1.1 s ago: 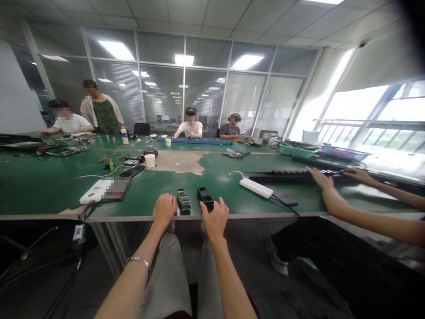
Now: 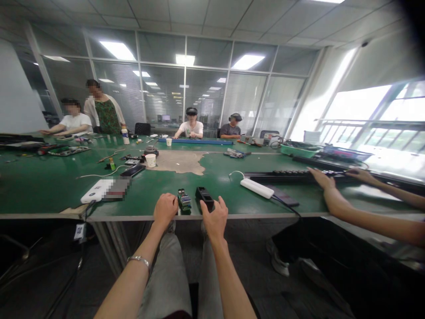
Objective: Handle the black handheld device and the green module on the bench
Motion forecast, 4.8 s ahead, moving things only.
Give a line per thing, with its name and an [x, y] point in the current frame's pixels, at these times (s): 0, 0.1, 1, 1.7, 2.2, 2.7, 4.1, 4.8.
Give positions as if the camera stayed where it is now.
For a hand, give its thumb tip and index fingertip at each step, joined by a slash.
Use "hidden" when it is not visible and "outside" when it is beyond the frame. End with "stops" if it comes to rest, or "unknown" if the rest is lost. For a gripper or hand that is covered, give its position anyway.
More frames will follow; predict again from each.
black handheld device casing: [205, 198] [202, 196] [184, 193] [184, 200] [184, 199] [184, 199] [206, 196] [203, 199]
right hand: [204, 202]/[210, 202] [202, 200]/[208, 200] [182, 194]/[190, 195] [181, 206]/[198, 197] [183, 204]/[196, 199] [181, 206]/[191, 201] [205, 201]/[212, 198] [201, 205]/[214, 199]

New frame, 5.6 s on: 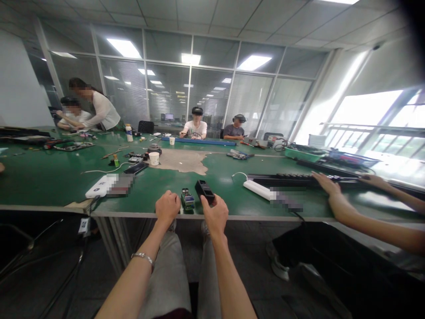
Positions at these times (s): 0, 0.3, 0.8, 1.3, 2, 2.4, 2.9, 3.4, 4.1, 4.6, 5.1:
black handheld device casing: [205, 191] [193, 188] [188, 193] [188, 197] [189, 198] [189, 197] [190, 192] [208, 182] [211, 198] stops
right hand: [205, 196]/[210, 196] [193, 191]/[198, 193] [186, 197]/[193, 196] [187, 201]/[194, 200] [186, 204]/[195, 202] [188, 204]/[196, 203] [190, 198]/[196, 198] [208, 188]/[213, 189] [212, 202]/[219, 201] [209, 203]/[223, 199] [211, 203]/[218, 201]

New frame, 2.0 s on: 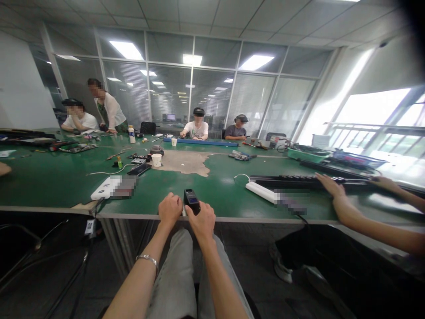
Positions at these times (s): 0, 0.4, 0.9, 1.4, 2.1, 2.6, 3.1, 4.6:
black handheld device casing: [192, 201] [192, 200] [193, 195] [211, 185] [214, 200] [214, 201] [214, 201] [193, 201]
right hand: [190, 207]/[198, 205] [191, 206]/[199, 205] [193, 201]/[199, 200] [211, 192]/[216, 192] [215, 205]/[222, 203] [212, 206]/[226, 201] [214, 205]/[221, 204] [192, 205]/[199, 206]

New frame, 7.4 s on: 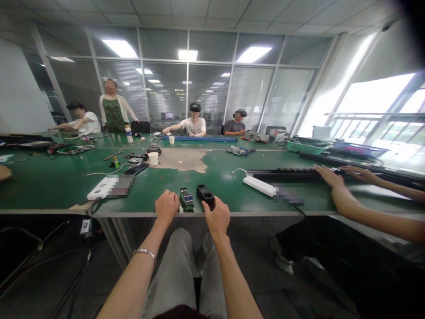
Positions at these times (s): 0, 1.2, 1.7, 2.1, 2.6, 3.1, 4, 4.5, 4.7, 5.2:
black handheld device casing: [205, 197] [205, 197] [190, 189] [186, 190] [185, 197] [187, 197] [185, 192] stops
left hand: [177, 195]/[175, 200] [177, 195]/[175, 200] [176, 195]/[174, 200] [176, 195]/[174, 199] [174, 194]/[174, 193] [174, 194]/[173, 198] [174, 189]/[175, 192] [173, 185]/[175, 187] [171, 185]/[173, 187] [172, 188]/[173, 190]
right hand: [206, 203]/[213, 199] [205, 201]/[212, 199] [193, 194]/[198, 194] [187, 194]/[193, 195] [186, 200]/[192, 200] [183, 203]/[195, 196] [182, 196]/[192, 192] [185, 195]/[193, 191] stops

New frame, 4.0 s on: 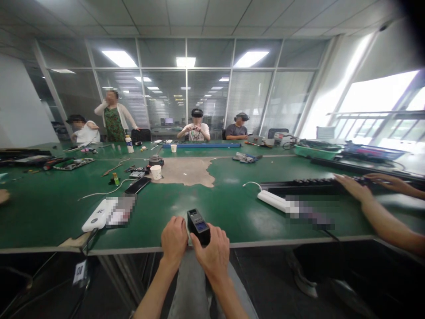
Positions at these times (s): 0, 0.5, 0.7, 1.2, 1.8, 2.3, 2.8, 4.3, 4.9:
black handheld device casing: [198, 227] [200, 224] [198, 225] [200, 225] [226, 224] [225, 228] [226, 230] [202, 236] [201, 236]
left hand: [183, 221]/[184, 223] [182, 215]/[183, 216] [179, 216]/[181, 216] [181, 220]/[181, 221] [182, 224]/[182, 226] [183, 225]/[182, 227] [181, 224]/[181, 226] [178, 225]/[176, 230] [179, 226]/[177, 230]
right hand: [195, 233]/[206, 226] [198, 232]/[207, 224] [197, 234]/[206, 225] [200, 234]/[208, 226] [227, 233]/[234, 226] [227, 236]/[235, 229] [225, 238]/[237, 228] [201, 248]/[209, 240] [199, 247]/[211, 237]

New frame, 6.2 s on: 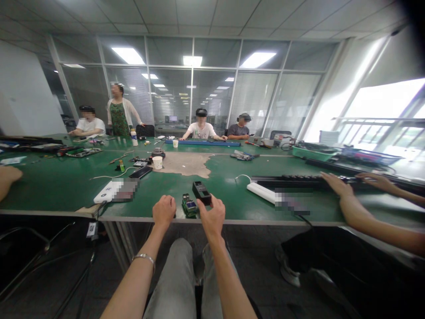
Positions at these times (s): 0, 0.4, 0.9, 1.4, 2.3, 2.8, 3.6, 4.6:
black handheld device casing: [201, 192] [207, 200] [207, 203] [207, 204] [192, 196] [188, 203] [187, 202] [207, 199]
right hand: [201, 200]/[208, 195] [207, 206]/[214, 201] [206, 209]/[216, 203] [206, 209]/[218, 203] [192, 201]/[199, 199] [188, 206]/[195, 205] [186, 206]/[193, 206] [207, 203]/[214, 201]

